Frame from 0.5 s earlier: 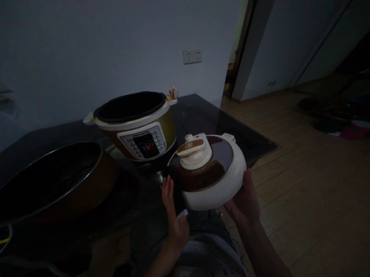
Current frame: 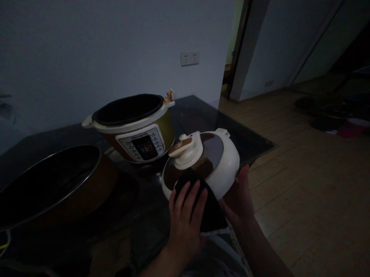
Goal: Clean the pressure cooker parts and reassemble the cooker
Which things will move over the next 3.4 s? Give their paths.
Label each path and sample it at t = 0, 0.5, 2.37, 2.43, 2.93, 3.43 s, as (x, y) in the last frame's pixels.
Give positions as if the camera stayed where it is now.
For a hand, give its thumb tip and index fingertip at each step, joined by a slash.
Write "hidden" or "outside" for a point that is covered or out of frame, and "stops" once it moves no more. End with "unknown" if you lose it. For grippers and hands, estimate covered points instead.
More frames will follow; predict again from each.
white and brown pressure cooker lid: (201, 165) (192, 164) (187, 181) (186, 181) (187, 188) (190, 188)
black cleaning cloth with gray edge: (202, 204) (227, 169) (220, 179) (220, 178) (218, 153) hidden
left hand: (215, 232)/(205, 192) (230, 190)/(236, 157) (213, 195)/(232, 174) (215, 193)/(232, 174) (218, 157)/(224, 158) unknown
right hand: (243, 163)/(214, 156) (246, 166)/(220, 162) (203, 206)/(202, 184) (203, 207)/(201, 185) (213, 214)/(204, 188) (220, 215)/(208, 190)

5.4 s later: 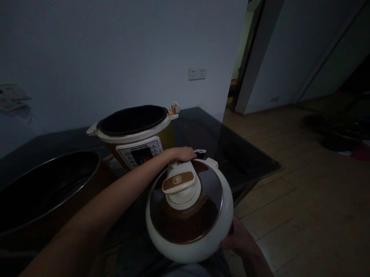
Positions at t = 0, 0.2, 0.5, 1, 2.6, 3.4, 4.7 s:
black cleaning cloth with gray edge: hidden (199, 154) (206, 169) (208, 203) hidden (193, 168) (201, 193)
right hand: (222, 250)/(207, 212) (224, 244)/(210, 209) (223, 243)/(209, 207) (223, 242)/(212, 207) (225, 242)/(212, 212) (224, 234)/(218, 212) (223, 224)/(216, 205)

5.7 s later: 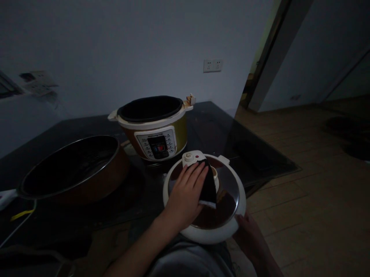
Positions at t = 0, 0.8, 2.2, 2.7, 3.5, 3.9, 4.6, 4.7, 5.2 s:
white and brown pressure cooker lid: (205, 197) (212, 200) (215, 203) stops
black cleaning cloth with gray edge: (206, 185) (165, 167) hidden hidden (197, 166) (205, 157) (183, 170) (185, 170) (200, 169)
left hand: (196, 198)/(208, 169) (165, 168)/(167, 158) unknown
right hand: (235, 214)/(229, 202) (245, 216)/(238, 207) (250, 219)/(240, 206) (250, 218)/(241, 209) (248, 217)/(238, 207) (248, 217)/(240, 205) stops

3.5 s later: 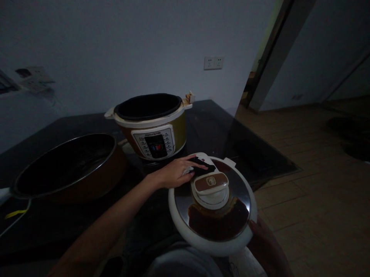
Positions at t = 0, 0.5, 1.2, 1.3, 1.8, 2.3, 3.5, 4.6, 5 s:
white and brown pressure cooker lid: (213, 204) (212, 202) (213, 203) (213, 203) (213, 203) (212, 202) (212, 203) (213, 192) (225, 172)
black cleaning cloth with gray edge: (195, 166) (203, 157) (181, 170) (183, 170) (198, 169) (204, 162) (190, 156) (159, 178) (175, 175)
left hand: (194, 174)/(209, 170) (200, 160)/(205, 158) (184, 174)/(187, 179) (185, 180)/(190, 173) (194, 180)/(205, 166) (202, 165)/(201, 169) (190, 158)/(187, 168) (159, 181)/(158, 170) (176, 178)/(176, 171)
right hand: (246, 219)/(236, 209) (247, 219)/(238, 206) (246, 219)/(235, 204) (246, 219)/(236, 206) (245, 218)/(237, 205) (246, 218)/(236, 204) (246, 218)/(236, 202) (246, 193)/(240, 185) (249, 165)/(242, 153)

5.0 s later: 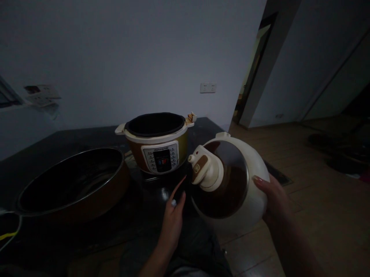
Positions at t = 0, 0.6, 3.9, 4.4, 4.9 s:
white and brown pressure cooker lid: (228, 183) (216, 155) (223, 158) (223, 155) (224, 152)
black cleaning cloth with gray edge: (183, 187) (203, 178) hidden (193, 203) (185, 206)
left hand: (185, 190)/(183, 183) (208, 174)/(207, 172) unknown
right hand: (249, 176)/(242, 166) (212, 172)/(210, 163) (203, 170)/(202, 163) (200, 167)/(200, 159) (199, 159)/(200, 153)

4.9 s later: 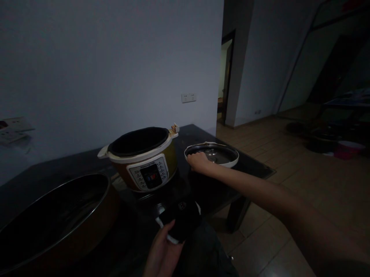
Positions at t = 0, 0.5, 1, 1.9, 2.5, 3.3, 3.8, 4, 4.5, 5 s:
black cleaning cloth with gray edge: (180, 219) (182, 221) (180, 221) (164, 209) (161, 193) (173, 133) (142, 150) (150, 141) (137, 153) (126, 151)
left hand: (176, 221)/(175, 211) (177, 223)/(175, 214) (176, 224)/(175, 215) (159, 211)/(161, 202) (149, 186)/(159, 182) (108, 151)/(109, 144) (128, 169)/(127, 152) (127, 171)/(127, 153) (128, 172)/(126, 153) (129, 172)/(127, 153)
right hand: (189, 167)/(189, 161) (186, 169)/(186, 163) (187, 169)/(187, 161) (184, 167)/(182, 162) (173, 192)/(159, 171) (171, 127)/(170, 126) (145, 151)/(143, 156) (149, 147)/(159, 144) (130, 159)/(136, 163) (121, 156)/(124, 161)

